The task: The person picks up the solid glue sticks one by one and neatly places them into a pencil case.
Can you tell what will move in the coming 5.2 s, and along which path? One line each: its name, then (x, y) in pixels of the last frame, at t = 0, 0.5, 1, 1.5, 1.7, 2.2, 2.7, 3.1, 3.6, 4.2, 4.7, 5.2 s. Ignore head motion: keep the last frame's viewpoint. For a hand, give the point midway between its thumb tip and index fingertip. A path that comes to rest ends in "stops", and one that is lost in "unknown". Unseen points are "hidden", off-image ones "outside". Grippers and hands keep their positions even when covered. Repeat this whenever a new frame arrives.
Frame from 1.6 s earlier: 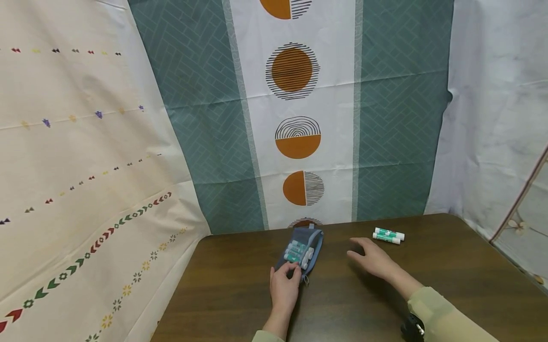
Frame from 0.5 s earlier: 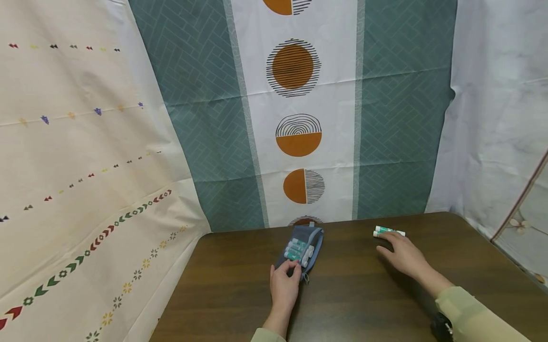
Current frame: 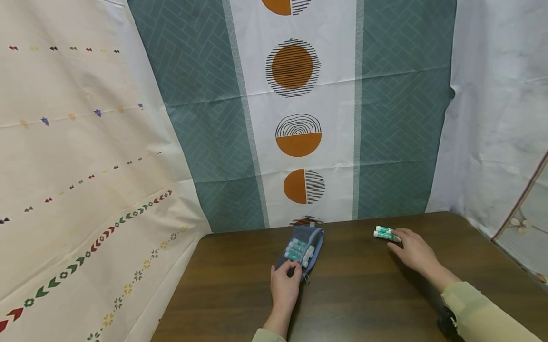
green and white glue stick: (385, 237) (387, 237) (387, 237) (387, 238) (387, 238) (387, 239) (385, 238) (383, 237) (376, 236) (366, 237) (355, 238) (346, 243)
right hand: (389, 239) (394, 239) (395, 241) (396, 243) (395, 243) (395, 245) (395, 243) (393, 242) (385, 242) (373, 243) (363, 245) (354, 247)

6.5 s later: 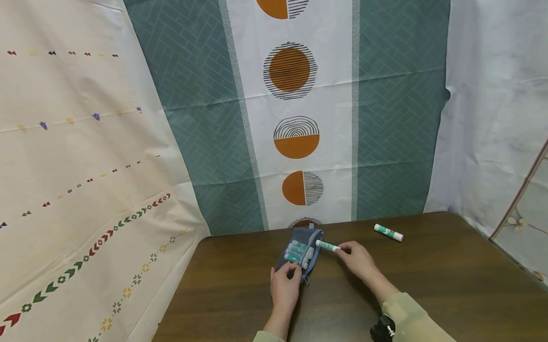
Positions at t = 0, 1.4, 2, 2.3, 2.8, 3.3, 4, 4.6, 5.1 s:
green and white glue stick: (328, 246) (311, 240) (305, 242) (304, 242) (303, 241) (302, 240) hidden hidden hidden
right hand: (336, 250) (318, 244) (313, 244) (313, 244) (312, 244) (313, 244) (319, 242) (328, 242) (340, 242)

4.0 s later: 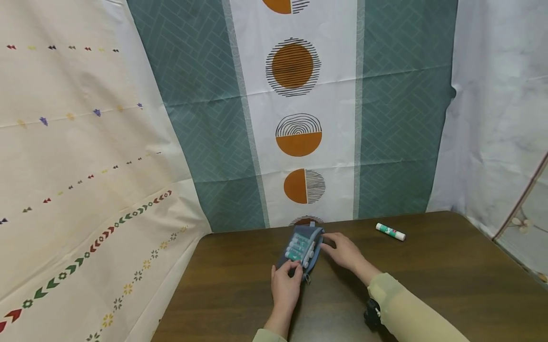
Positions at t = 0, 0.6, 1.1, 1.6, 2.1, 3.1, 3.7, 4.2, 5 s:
right hand: (320, 241) (330, 241) (342, 241) (358, 241) (372, 238) (395, 232) (403, 235) stops

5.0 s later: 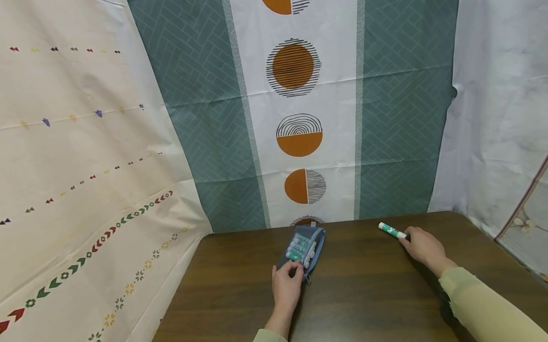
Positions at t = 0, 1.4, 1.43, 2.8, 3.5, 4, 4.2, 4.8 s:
green and white glue stick: (392, 231) (373, 237) (372, 237) (341, 244) (333, 244) (327, 241) (323, 239) (317, 237)
right hand: (403, 238) (383, 244) (383, 245) (350, 251) (342, 251) (335, 247) (331, 245) (325, 243)

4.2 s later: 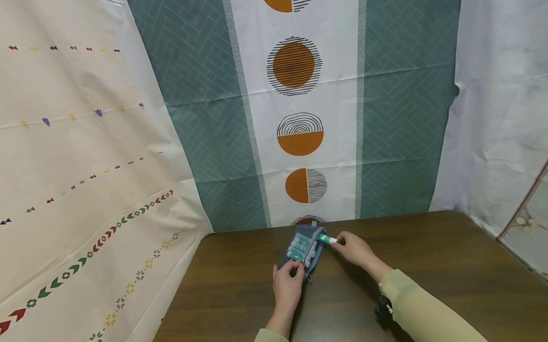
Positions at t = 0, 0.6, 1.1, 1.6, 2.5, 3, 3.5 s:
green and white glue stick: (324, 238) (318, 237) (313, 234) (310, 234) stops
right hand: (332, 245) (326, 242) (321, 239) (319, 239) (319, 241) (322, 242) (328, 245)

